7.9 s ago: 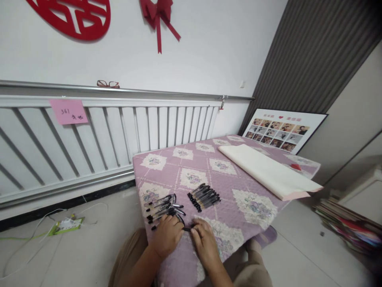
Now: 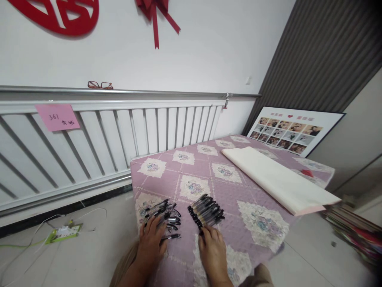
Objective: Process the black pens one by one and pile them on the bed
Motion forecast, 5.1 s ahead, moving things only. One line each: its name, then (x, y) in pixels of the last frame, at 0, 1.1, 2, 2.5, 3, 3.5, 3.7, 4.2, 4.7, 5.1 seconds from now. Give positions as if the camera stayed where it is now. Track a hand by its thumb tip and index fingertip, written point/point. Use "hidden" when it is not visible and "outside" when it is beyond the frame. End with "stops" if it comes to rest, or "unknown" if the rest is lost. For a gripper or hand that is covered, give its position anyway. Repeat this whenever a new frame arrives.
black gel pen: (211, 225) (185, 244) (170, 250) (169, 253) stops
clear and black pen cap: hidden (194, 236) (195, 248) (187, 242) (185, 244) (184, 241) hidden hidden hidden (184, 241)
left hand: (160, 239)/(167, 225) (174, 257)/(178, 247) (167, 251)/(172, 249) (167, 253)/(173, 250) (171, 254)/(173, 254) stops
right hand: (202, 234)/(201, 228) (202, 243)/(195, 231) (195, 249)/(191, 243) (185, 251)/(183, 250) (183, 252)/(181, 254) (181, 252)/(180, 249) (183, 252)/(180, 252) (182, 253)/(180, 251) (182, 253)/(180, 249) (184, 249)/(182, 251)

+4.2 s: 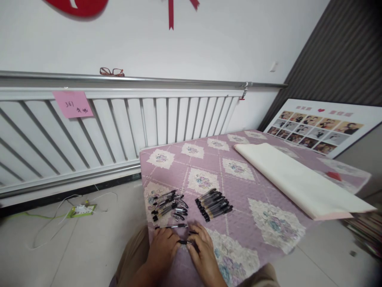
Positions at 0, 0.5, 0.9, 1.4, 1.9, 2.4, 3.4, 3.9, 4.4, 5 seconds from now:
black gel pen: (175, 242) (175, 241) (175, 240) (172, 238) (169, 239) (167, 240) (173, 242) (170, 227) stops
left hand: (177, 241)/(179, 242) (176, 240)/(178, 242) (176, 240)/(178, 242) (173, 238)/(177, 237) (182, 241)/(185, 237) (181, 242)/(183, 242) (173, 242)/(178, 241) (172, 229)/(175, 227) (177, 237)/(178, 239) (175, 240)/(178, 241)
right hand: (189, 243)/(187, 240) (189, 243)/(187, 239) (191, 239)/(189, 241) (197, 233)/(195, 232) (189, 238)/(187, 239) (198, 234)/(195, 235) (191, 234)/(187, 229) (195, 223)/(193, 220) (197, 229)/(194, 226) (196, 231)/(193, 227)

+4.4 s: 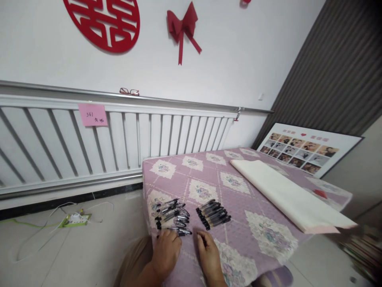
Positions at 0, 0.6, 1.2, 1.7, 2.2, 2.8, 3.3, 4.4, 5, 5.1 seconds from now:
black gel pen: hidden hidden hidden (224, 224) (220, 226) (217, 226) (219, 228) (188, 250) stops
clear and black pen cap: hidden hidden hidden hidden hidden hidden hidden (195, 248) (202, 237) (199, 238)
left hand: (179, 243)/(180, 245) (177, 246)/(180, 248) (175, 245)/(179, 247) (174, 247)/(178, 248) (173, 245)/(175, 246) (177, 244)/(178, 247) (177, 245)/(179, 246) (182, 253)/(185, 249) stops
right hand: (199, 235)/(195, 232) (198, 236)/(195, 234) (197, 237)/(192, 236) (194, 236)/(190, 237) (220, 225)/(215, 222) (221, 226)/(216, 225) (223, 229)/(219, 229) (195, 249)/(194, 251) (202, 239)/(200, 239) (200, 238)/(197, 236)

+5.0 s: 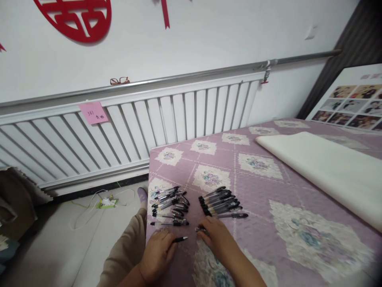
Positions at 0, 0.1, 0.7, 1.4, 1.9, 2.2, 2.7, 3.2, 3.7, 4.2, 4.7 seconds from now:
black gel pen: (174, 241) (174, 241) (172, 241) (172, 240) (171, 240) (171, 240) (171, 240) (173, 238) (172, 235) (172, 230) (173, 219)
clear and black pen cap: (200, 230) (196, 230) hidden hidden hidden hidden (190, 229) (192, 227) (190, 230) (187, 220) hidden
left hand: (175, 242)/(179, 240) (175, 242)/(179, 239) (174, 242)/(177, 240) (175, 242)/(178, 240) (174, 242)/(178, 239) (174, 242)/(177, 240) (174, 242)/(177, 240) (174, 239)/(179, 236) (171, 235)/(179, 232) (170, 230)/(178, 227) (171, 223)/(177, 219)
right hand: (199, 231)/(198, 231) (196, 230)/(193, 228) (184, 237)/(184, 239) (184, 240)/(182, 235) (183, 241)/(182, 234) (185, 236)/(185, 238) (189, 233)/(190, 234) (198, 231)/(193, 227) (195, 240)/(188, 224) (195, 223)/(187, 220) (193, 216)/(187, 214)

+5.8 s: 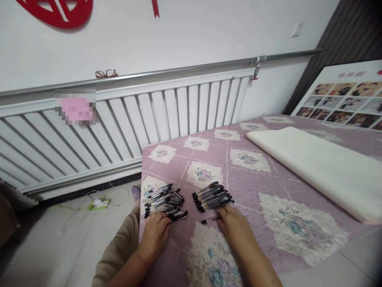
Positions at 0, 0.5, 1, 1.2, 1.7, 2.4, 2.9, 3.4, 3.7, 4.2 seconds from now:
black gel pen: (217, 218) (170, 228) (169, 229) (169, 229) (169, 228) (169, 228) (168, 228) (168, 227) (167, 226) (164, 227)
clear and black pen cap: (221, 215) (205, 222) (188, 229) (188, 231) (191, 221) hidden hidden hidden (195, 220) hidden
left hand: (169, 223)/(172, 223) (175, 234)/(178, 226) (175, 232)/(176, 227) (176, 232)/(177, 229) (174, 231)/(175, 230) (173, 230)/(174, 231) (173, 230)/(173, 231) (172, 229)/(173, 230) (170, 227)/(172, 227) (173, 230)/(178, 224)
right hand: (222, 220)/(217, 215) (185, 233)/(184, 231) (189, 233)/(187, 230) (186, 234)/(184, 231) (189, 222)/(187, 220) (184, 226)/(186, 226) (184, 225)/(184, 227) (185, 225)/(185, 227) (194, 220)/(193, 220) (185, 229)/(182, 228)

